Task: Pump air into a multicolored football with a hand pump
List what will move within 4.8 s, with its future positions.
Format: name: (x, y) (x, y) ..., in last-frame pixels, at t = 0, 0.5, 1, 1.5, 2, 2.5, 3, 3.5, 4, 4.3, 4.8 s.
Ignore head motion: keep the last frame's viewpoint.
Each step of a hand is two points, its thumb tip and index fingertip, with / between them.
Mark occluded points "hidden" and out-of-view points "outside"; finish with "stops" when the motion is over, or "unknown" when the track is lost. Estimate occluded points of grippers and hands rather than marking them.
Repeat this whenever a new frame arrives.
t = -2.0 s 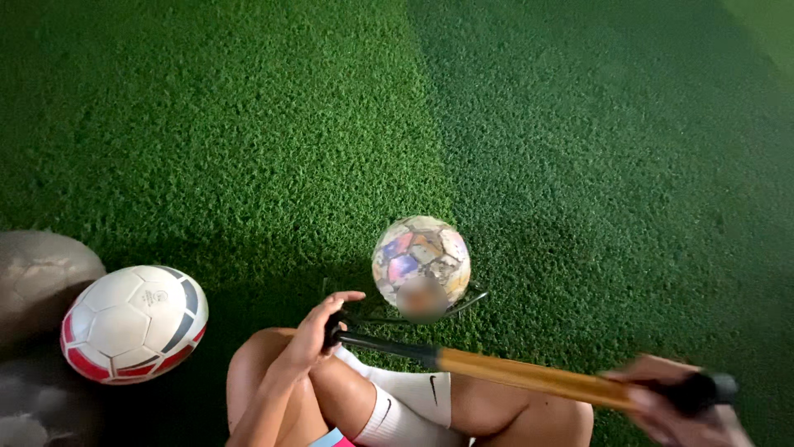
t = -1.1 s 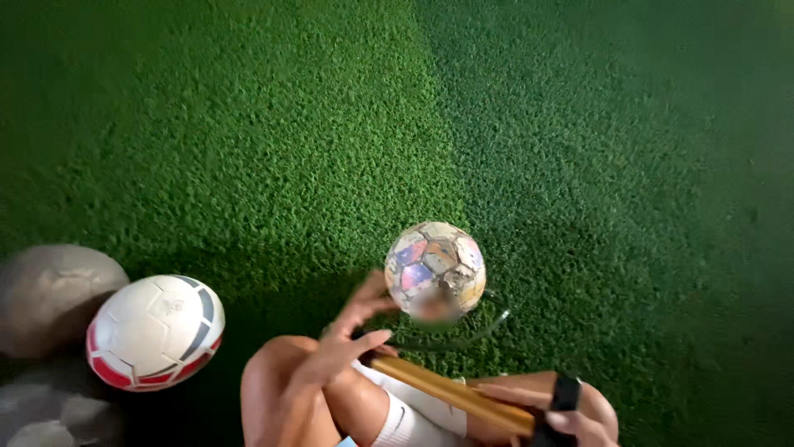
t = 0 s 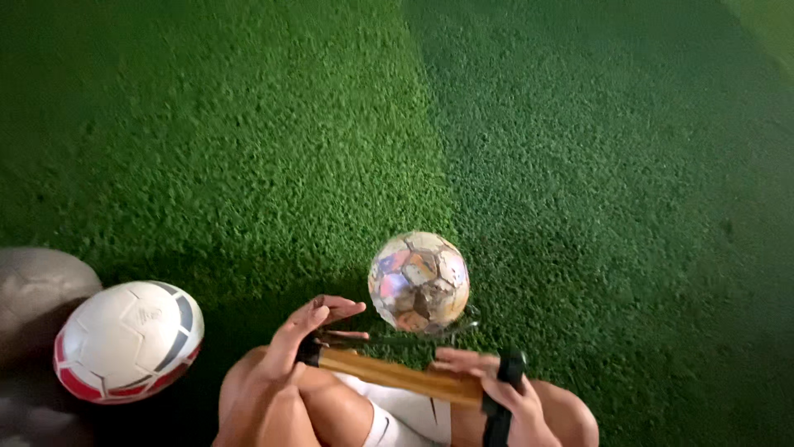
orange and black hand pump: (403, 377) (536, 403) (417, 384) (444, 405) (546, 433) (411, 392) (536, 422) (420, 399) (465, 414) (547, 430) (420, 400)
left hand: (327, 312)/(355, 309) (309, 306)/(321, 289) (339, 324)/(358, 304) (355, 358)/(377, 323) (346, 346)/(366, 315) (346, 339)/(364, 307) (338, 345)/(356, 300) (334, 343)/(354, 304) (342, 346)/(360, 301) (340, 345)/(359, 301) (345, 347)/(365, 307)
right hand: (490, 382)/(451, 371) (644, 406)/(606, 395) (490, 374)/(469, 386) (542, 409)/(524, 408) (664, 439)/(615, 432) (490, 398)/(468, 403) (657, 434)/(600, 421) (509, 407)/(484, 407) (570, 435)/(566, 417) (661, 440)/(612, 431) (499, 412)/(479, 417)

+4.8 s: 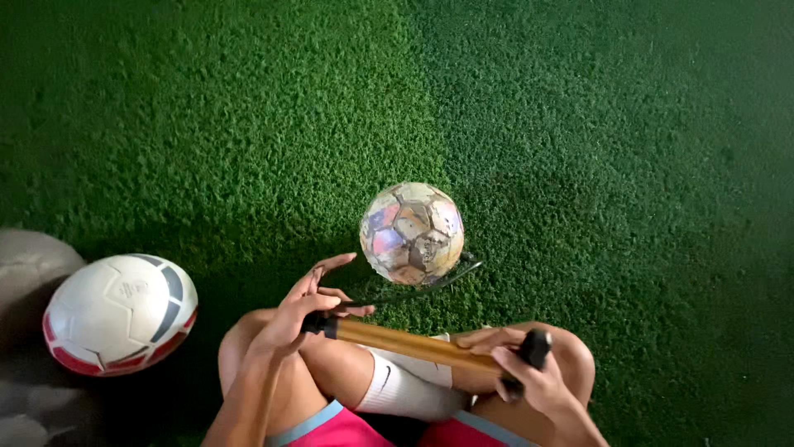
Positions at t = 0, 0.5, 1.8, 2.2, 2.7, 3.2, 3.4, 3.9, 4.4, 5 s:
orange and black hand pump: (416, 346) (499, 344) (401, 288) (396, 287) (368, 317) (417, 312) (432, 300) (414, 271) (410, 273) (463, 321)
worn multicolored football: (412, 233) (412, 233) (413, 230) (406, 234) (401, 250) stops
left hand: (336, 301)/(355, 261) (339, 293)/(353, 252) (338, 283)/(340, 259) (332, 282)/(334, 259) (290, 384)/(301, 350) (331, 332)/(312, 294) (346, 315)/(332, 282) (334, 274)/(335, 255) (338, 267)/(332, 274) (311, 276)/(313, 279)
right hand: (493, 352)/(474, 358) (590, 328)/(575, 322) (442, 196)/(432, 181) (419, 207)/(404, 182) (457, 208)/(436, 209) (504, 225)/(459, 218) (509, 222)/(466, 221) (475, 238)/(474, 217) (476, 242)/(491, 208) (536, 317)/(507, 308)

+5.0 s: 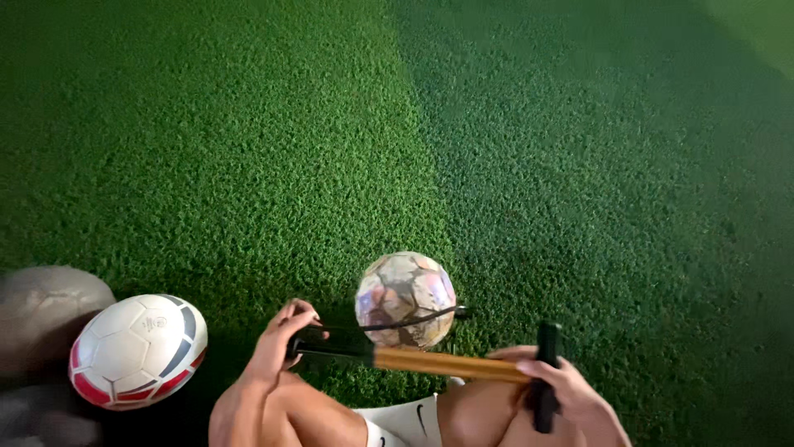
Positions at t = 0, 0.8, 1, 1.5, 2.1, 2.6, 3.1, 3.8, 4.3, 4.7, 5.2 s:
orange and black hand pump: (449, 365) (440, 363) (501, 372) (401, 363) (382, 278) (393, 250) (459, 249) (393, 269) (454, 254) (403, 273) (384, 269)
left hand: (310, 314)/(313, 318) (314, 321)/(307, 326) (297, 314)/(292, 318) (322, 321)/(331, 326) (317, 260)/(319, 268) (330, 232)/(328, 245) (298, 234)/(305, 238) (322, 252)/(332, 256) (288, 238)/(305, 251) (326, 252)/(338, 261) (313, 251)/(324, 261)
right hand: (520, 364)/(494, 356) (525, 385)/(486, 356) (587, 385)/(543, 364) (472, 364)/(454, 355) (440, 259)/(428, 262) (449, 231)/(451, 238) (524, 232)/(523, 241) (453, 244)/(457, 257) (515, 233)/(520, 249) (462, 252)/(469, 269) (447, 248)/(452, 260)

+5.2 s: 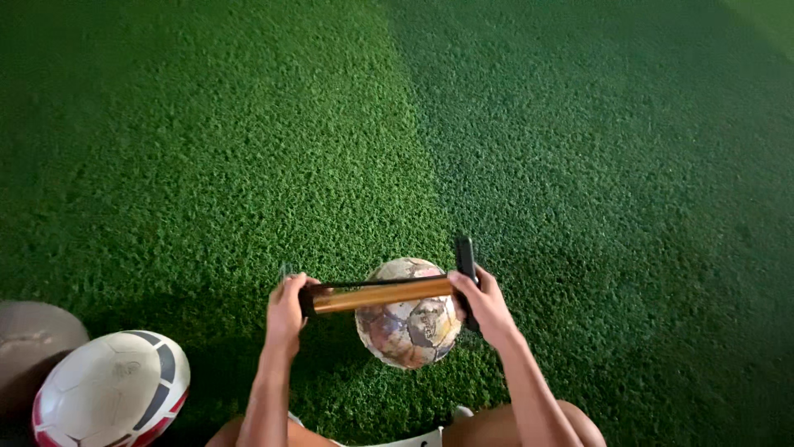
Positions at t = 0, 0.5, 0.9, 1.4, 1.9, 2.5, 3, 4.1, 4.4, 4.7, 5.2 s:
orange and black hand pump: (382, 294) (383, 291) (378, 285) (387, 295) (395, 302) (420, 300) (390, 310) (396, 309) (383, 312) (450, 300) (421, 303)
left hand: (303, 274)/(316, 283) (302, 271)/(317, 281) (301, 273)/(319, 282) (303, 274)/(319, 279) (320, 281)/(323, 290) (275, 286)/(282, 282) (313, 289)/(322, 288) (301, 287)/(315, 274) (304, 284)/(319, 277) (273, 277)/(287, 261) (281, 285)/(293, 273)
right hand: (452, 273)/(457, 286) (459, 282)/(458, 274) (478, 306)/(462, 262) (462, 281)/(468, 243) (463, 277)/(464, 282) (488, 279)/(489, 286) (456, 285)/(460, 298) (465, 290)/(469, 296) (450, 288)/(459, 302) (522, 278)/(521, 282) (491, 281)/(493, 285)

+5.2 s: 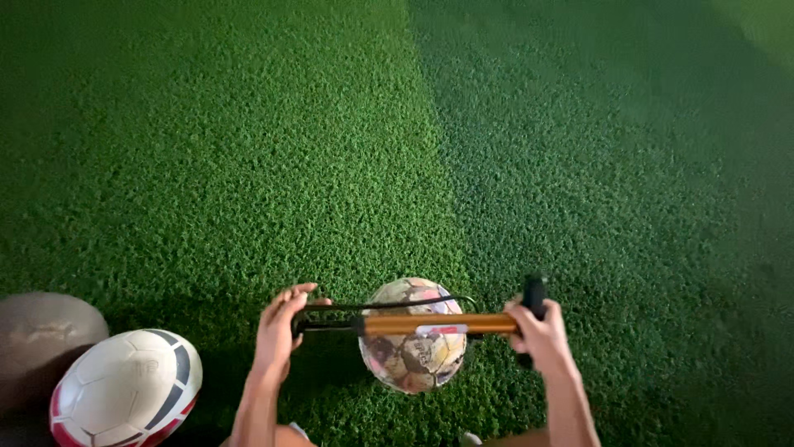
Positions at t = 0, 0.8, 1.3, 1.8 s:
orange and black hand pump: (438, 324) (448, 323) (427, 324) (396, 330)
left hand: (303, 297)/(314, 285) (332, 292)/(340, 293) (305, 293)/(319, 284) (325, 301)/(337, 308)
right hand: (510, 306)/(512, 310) (522, 309)/(522, 313) (497, 309)/(496, 311) (464, 314)/(468, 324)

